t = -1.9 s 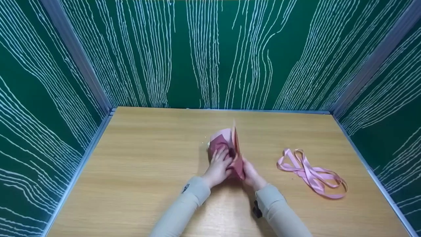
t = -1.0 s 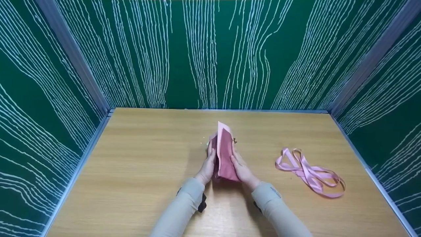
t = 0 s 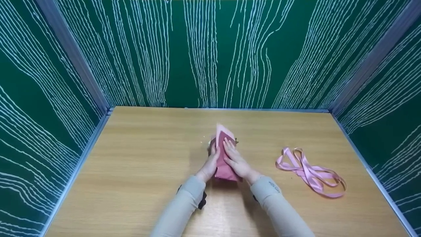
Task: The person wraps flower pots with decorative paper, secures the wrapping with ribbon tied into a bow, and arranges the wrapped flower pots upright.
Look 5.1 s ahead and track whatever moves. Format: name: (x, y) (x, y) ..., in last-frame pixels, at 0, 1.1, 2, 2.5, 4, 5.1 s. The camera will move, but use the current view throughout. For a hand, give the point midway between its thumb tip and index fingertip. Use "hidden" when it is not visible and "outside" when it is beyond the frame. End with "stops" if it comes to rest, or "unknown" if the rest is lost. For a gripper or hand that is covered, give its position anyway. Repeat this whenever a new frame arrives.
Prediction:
left hand: (225, 142) (226, 144) (232, 148) (232, 157) (237, 161) (238, 169)
right hand: (232, 148) (230, 151) (230, 155) (230, 157) (240, 159) (237, 164)

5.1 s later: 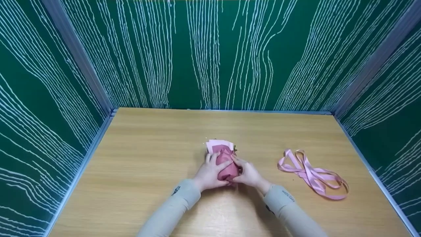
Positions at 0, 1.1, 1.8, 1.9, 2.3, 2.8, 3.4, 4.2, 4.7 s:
pink satin ribbon: (310, 174) (312, 173) (311, 173) (312, 173) (311, 173) (308, 171) (301, 170) (273, 163) (273, 165)
right hand: (239, 165) (287, 161) (291, 168) (291, 168) (290, 161) (278, 149) (255, 134) (220, 135) (215, 138)

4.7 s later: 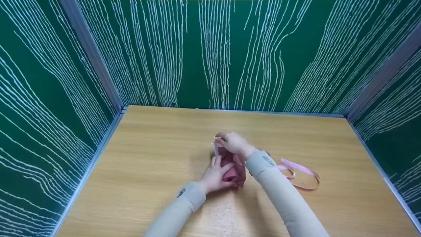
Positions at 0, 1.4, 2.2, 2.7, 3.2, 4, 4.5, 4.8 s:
pink satin ribbon: (283, 168) (275, 166) (263, 162) stops
left hand: (245, 172) (243, 172) (242, 170) (238, 167) (238, 168) (223, 143) (221, 151) (220, 143)
right hand: (223, 138) (212, 134) (239, 151) (236, 161) (235, 167) stops

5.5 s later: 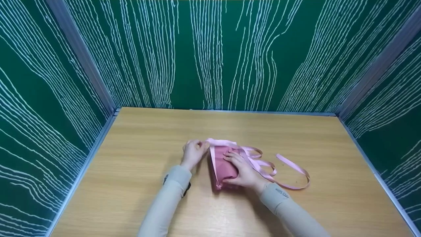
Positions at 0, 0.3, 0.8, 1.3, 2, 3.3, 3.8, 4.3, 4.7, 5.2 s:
pink satin ribbon: (254, 161) (245, 156) (220, 143) (201, 144) (197, 144) (199, 144) (194, 145) stops
left hand: (213, 144) (204, 136) (175, 134) (153, 142) (153, 155) (170, 171) (222, 163) (233, 168) stops
right hand: (231, 168) (231, 168) (232, 168) (231, 168) (231, 168) (231, 168) (232, 167) (231, 168) (242, 154) (238, 166)

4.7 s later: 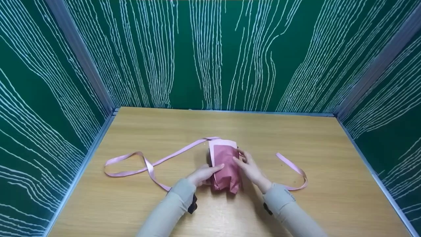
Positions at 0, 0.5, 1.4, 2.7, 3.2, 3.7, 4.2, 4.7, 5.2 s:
flower pot wrapped in pink paper: (225, 165) (224, 165) (221, 158) (211, 138) (206, 137) stops
pink satin ribbon: (196, 143) (196, 143) (196, 143) (196, 143) (196, 143) (196, 143) (171, 149) (164, 151) (151, 157)
left hand: (232, 167) (231, 168) (227, 162) (211, 140) (208, 141) (209, 142) (203, 143) (201, 144) (209, 144)
right hand: (241, 154) (237, 166) (233, 159) (225, 140) (221, 138) (222, 137) (235, 145) (236, 150) (224, 139)

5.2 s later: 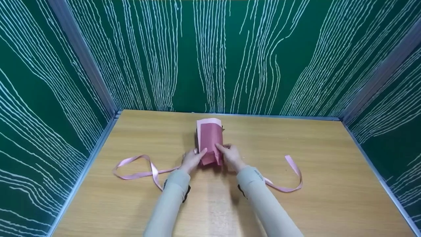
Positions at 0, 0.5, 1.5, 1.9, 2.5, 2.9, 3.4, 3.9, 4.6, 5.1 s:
flower pot wrapped in pink paper: (210, 141) (210, 141) (218, 155) (222, 163) (226, 175) (226, 178) (229, 181) stops
pink satin ribbon: (156, 172) (156, 175) (156, 178) (156, 182) stops
left hand: (212, 149) (212, 150) (219, 161) (224, 167) (228, 178) (227, 184) (229, 186) (225, 187) (229, 178) (231, 179)
right hand: (228, 144) (227, 148) (236, 162) (242, 171) (246, 184) (246, 187) (249, 190) (249, 190) (244, 187) (235, 182)

